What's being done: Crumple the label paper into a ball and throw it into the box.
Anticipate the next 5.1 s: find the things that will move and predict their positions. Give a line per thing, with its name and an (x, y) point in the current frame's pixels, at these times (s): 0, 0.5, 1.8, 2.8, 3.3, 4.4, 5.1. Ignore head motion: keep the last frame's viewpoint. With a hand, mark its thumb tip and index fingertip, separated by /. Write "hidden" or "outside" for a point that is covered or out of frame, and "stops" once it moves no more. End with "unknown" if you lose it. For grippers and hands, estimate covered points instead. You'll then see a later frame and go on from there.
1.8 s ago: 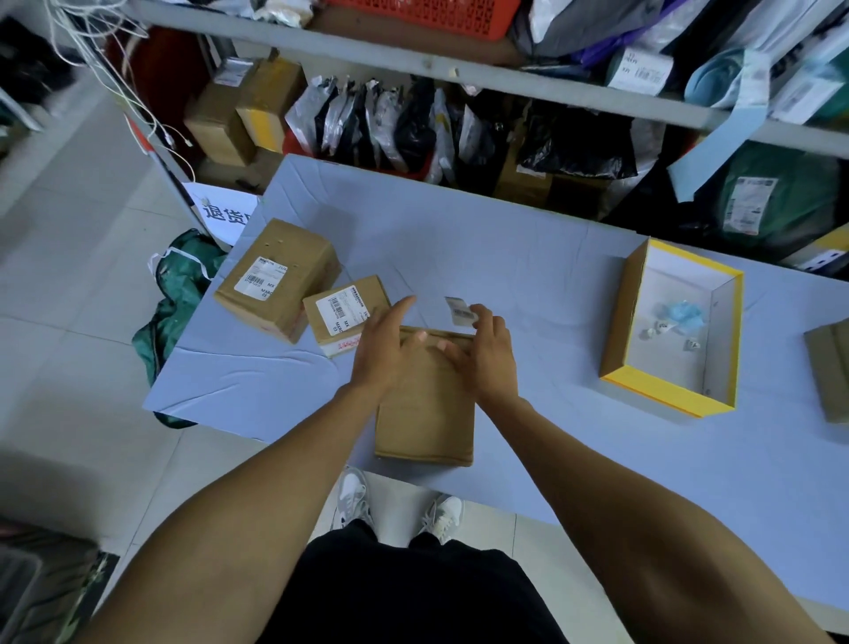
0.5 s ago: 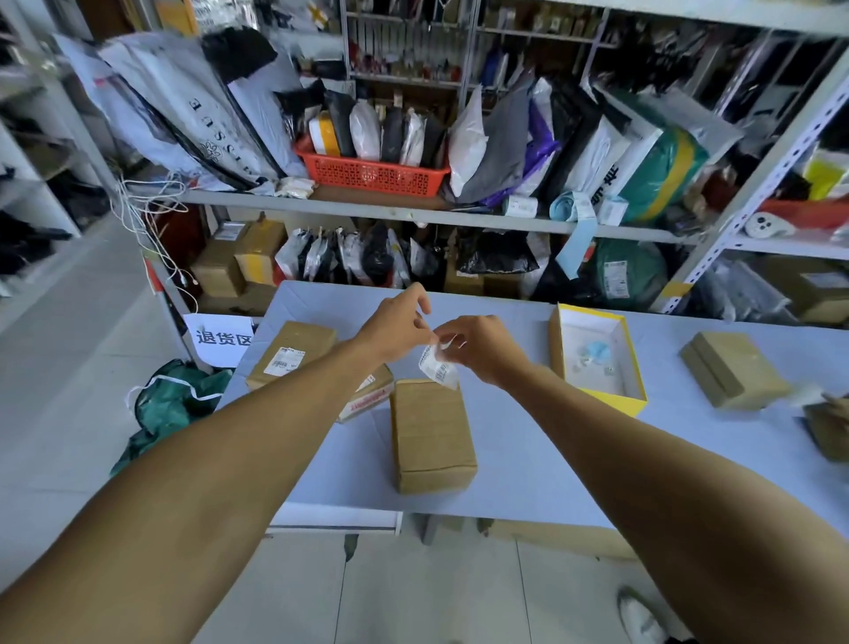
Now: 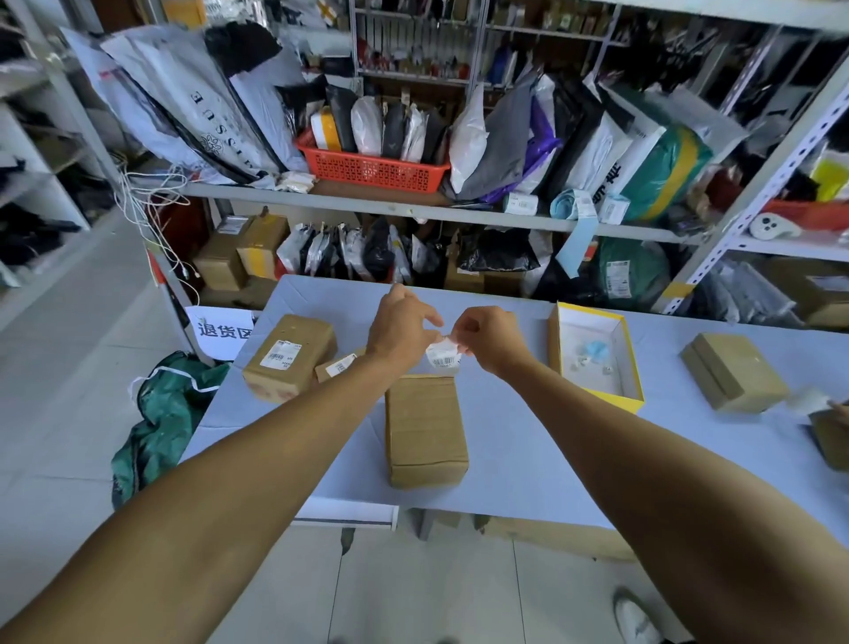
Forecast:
white barcode label paper: (443, 353) (448, 341) (434, 410) (421, 405) (439, 395) (552, 341) (620, 323)
left hand: (440, 336)/(440, 325) (450, 349)/(448, 333) (435, 399)/(437, 396) (422, 397)/(423, 398) (441, 392)/(437, 391) (550, 338)/(548, 333) (614, 320)/(620, 320)
right hand: (461, 335)/(457, 339) (452, 336)/(454, 334) (436, 417)/(445, 405) (425, 409)/(430, 409) (444, 405)/(437, 396) (595, 369)/(602, 368) (649, 333)/(647, 333)

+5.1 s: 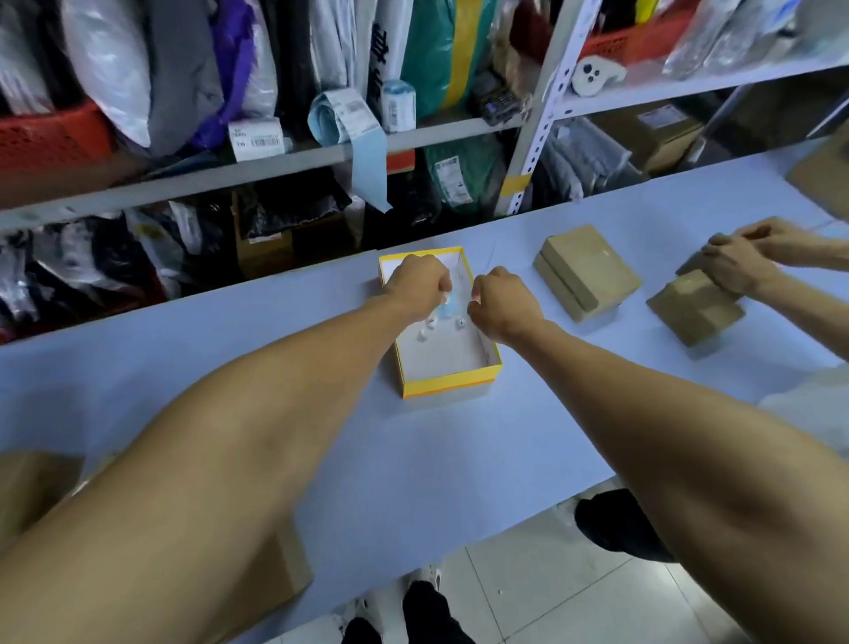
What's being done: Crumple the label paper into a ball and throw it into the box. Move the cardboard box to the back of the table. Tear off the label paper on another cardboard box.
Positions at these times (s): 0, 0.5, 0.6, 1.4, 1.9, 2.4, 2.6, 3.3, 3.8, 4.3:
plain medium cardboard box: (269, 574) (269, 574) (269, 574) (269, 574) (232, 536) (210, 445) (184, 380) (206, 313) (210, 321) (210, 321)
small cardboard box: (92, 515) (92, 515) (92, 515) (92, 515) (92, 515) (92, 515) (92, 515) (92, 515) (92, 515) (143, 516)
white barcode label paper: (77, 519) (77, 519) (77, 519) (77, 519) (77, 519) (77, 519) (77, 519) (77, 519) (77, 519) (132, 523)
left hand: (436, 294)/(444, 289) (436, 287)/(437, 291) (438, 291)/(437, 293) (290, 489)/(255, 432) outside/(194, 575) (181, 562)/(160, 481) (152, 485)/(132, 406) (168, 371)/(169, 315) (113, 443)/(70, 376) (111, 549)/(89, 484)
right hand: (480, 301)/(481, 295) (475, 294)/(475, 290) (474, 295)/(473, 291) (316, 475)/(317, 441) outside/(235, 556) (226, 538)/(218, 464) (193, 463)/(184, 394) (198, 359)/(200, 310) (129, 407)/(134, 346) (135, 545)/(150, 496)

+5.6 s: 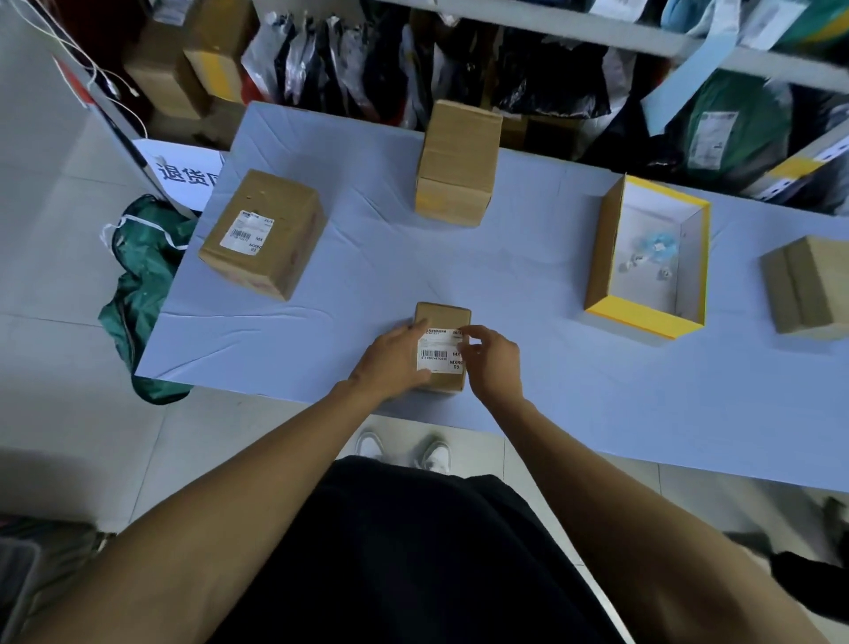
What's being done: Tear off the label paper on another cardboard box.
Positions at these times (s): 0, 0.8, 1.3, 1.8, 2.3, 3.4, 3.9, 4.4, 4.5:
left hand: (431, 372)/(423, 315) (436, 375)/(433, 309) stops

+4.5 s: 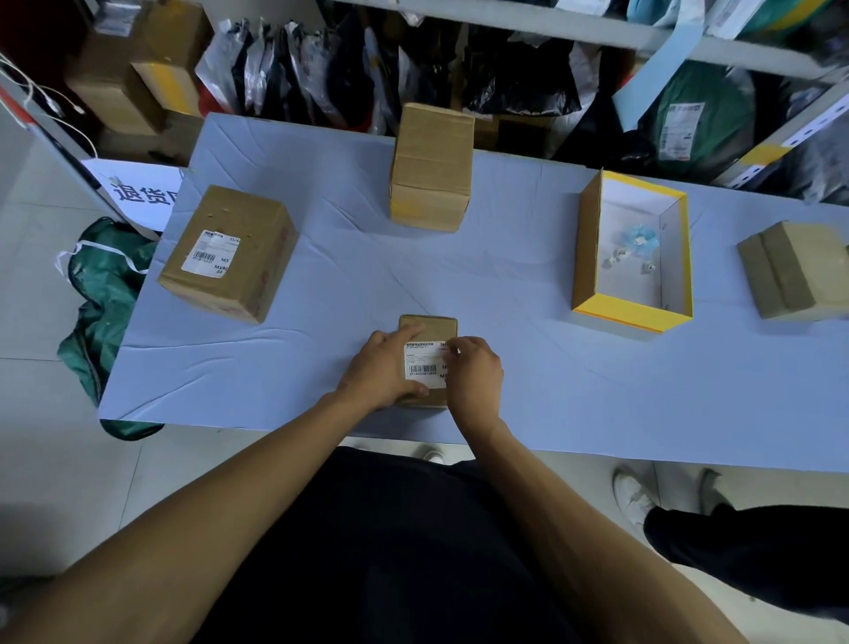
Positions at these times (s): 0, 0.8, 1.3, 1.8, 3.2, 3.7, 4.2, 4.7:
right hand: (461, 356)/(451, 349) (451, 352)/(450, 345) (449, 348)/(447, 347) stops

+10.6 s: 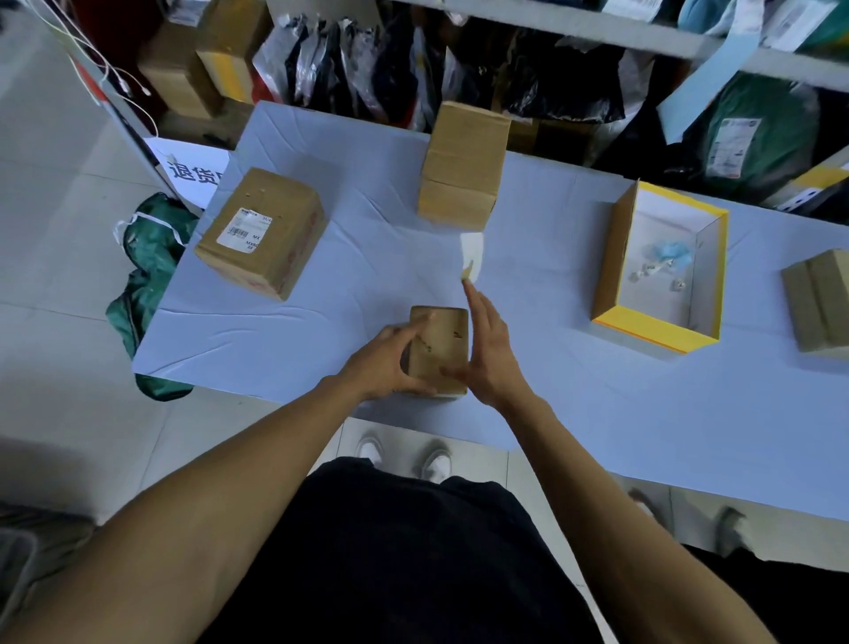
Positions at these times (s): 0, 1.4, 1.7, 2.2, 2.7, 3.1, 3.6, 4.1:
white barcode label paper: (471, 255) (473, 277) (476, 283) (493, 273) (487, 275) (491, 266) (468, 303) (473, 285)
left hand: (439, 390)/(428, 313) (441, 378)/(437, 310) (452, 336)/(436, 318) (449, 326)/(434, 318) (450, 325)/(433, 318) (450, 320)/(439, 311) (443, 358)/(435, 312) (437, 289)/(428, 273)
right hand: (442, 359)/(465, 285) (447, 358)/(485, 288) (459, 316)/(486, 286) (460, 337)/(498, 288) (458, 327)/(496, 282) (453, 325)/(500, 283) (435, 347)/(476, 303) (486, 275)/(489, 272)

